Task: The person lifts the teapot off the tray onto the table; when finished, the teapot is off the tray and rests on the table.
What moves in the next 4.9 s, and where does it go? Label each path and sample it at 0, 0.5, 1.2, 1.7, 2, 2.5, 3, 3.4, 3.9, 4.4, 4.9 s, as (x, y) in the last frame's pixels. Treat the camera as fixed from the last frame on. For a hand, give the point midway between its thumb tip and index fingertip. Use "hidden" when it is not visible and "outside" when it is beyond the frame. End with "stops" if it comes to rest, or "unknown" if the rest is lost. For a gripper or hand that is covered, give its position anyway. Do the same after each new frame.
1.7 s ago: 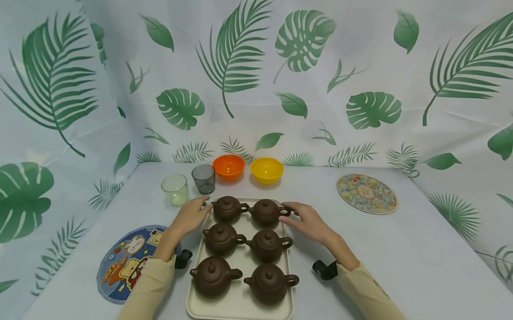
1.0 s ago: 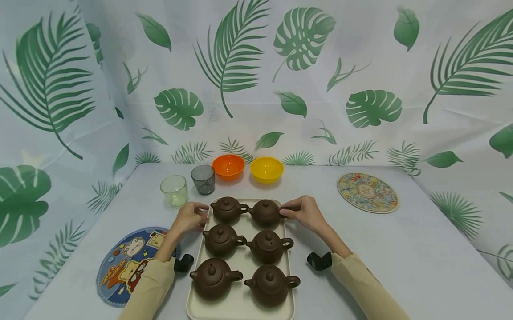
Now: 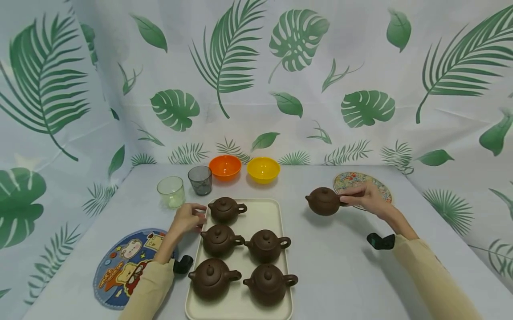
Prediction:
brown clay teapot: (324, 201) (349, 206) (352, 209) stops
brown clay teapot: (224, 210) (224, 210) (224, 210) (224, 210) (224, 210) (224, 210) (225, 210) (226, 210) (248, 203) (303, 202) (301, 204)
right hand: (348, 198) (374, 202) (376, 206) (355, 185) (306, 189) (260, 196) (249, 210) (249, 208) (274, 201) (326, 200) (325, 202)

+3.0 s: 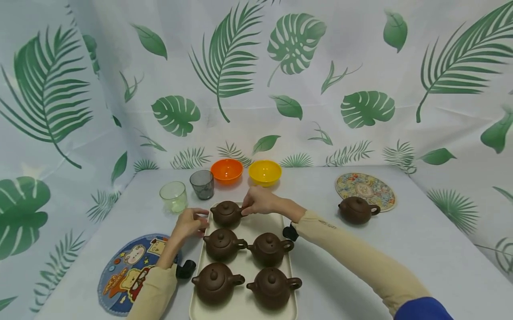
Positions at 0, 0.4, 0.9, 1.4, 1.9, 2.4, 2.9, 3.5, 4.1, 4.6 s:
brown clay teapot: (227, 213) (228, 214) (250, 206) (305, 204) (302, 206) stops
brown clay teapot: (268, 249) (268, 249) (268, 249) (268, 249) (268, 249) (268, 249) (268, 249) (268, 249) (268, 249) (300, 239)
right hand: (251, 213) (251, 211) (275, 204) (328, 202) (327, 203) (326, 205) (311, 205) (291, 245) (292, 245) (325, 234)

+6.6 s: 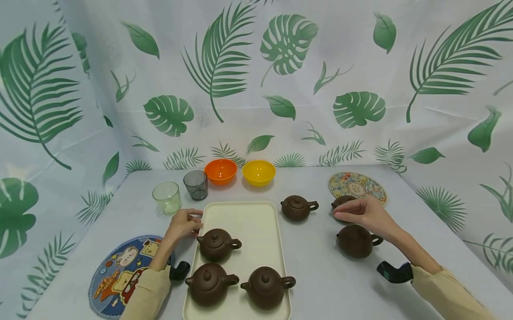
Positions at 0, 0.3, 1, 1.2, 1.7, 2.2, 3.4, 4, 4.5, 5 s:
brown clay teapot: (216, 244) (216, 244) (216, 244) (216, 244) (215, 245) (230, 239) (296, 234) stops
right hand: (343, 215) (300, 220) (248, 237) (245, 239) (241, 244) (256, 233) (321, 229) (322, 231) (314, 224) (297, 259)

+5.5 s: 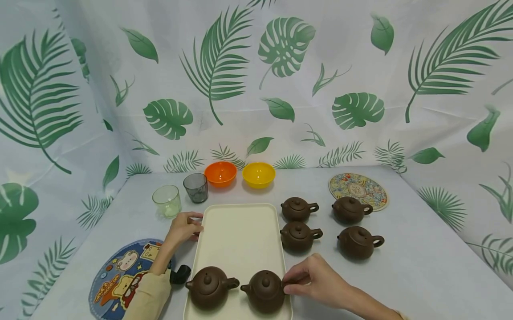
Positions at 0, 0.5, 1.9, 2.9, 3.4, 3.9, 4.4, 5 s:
brown clay teapot: (265, 291) (265, 291) (366, 277) (372, 280) stops
right hand: (291, 287) (291, 287) (393, 270) (399, 273) (357, 249) (282, 265) (247, 286) (235, 286)

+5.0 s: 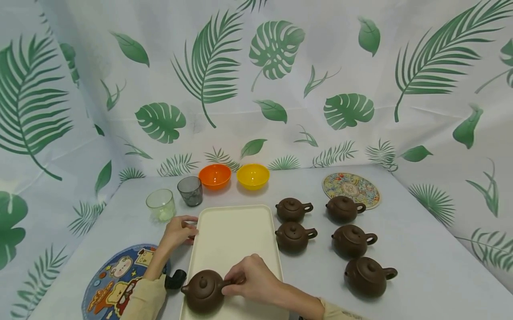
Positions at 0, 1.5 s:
brown clay teapot: (204, 291) (299, 273)
right hand: (231, 288) (322, 266)

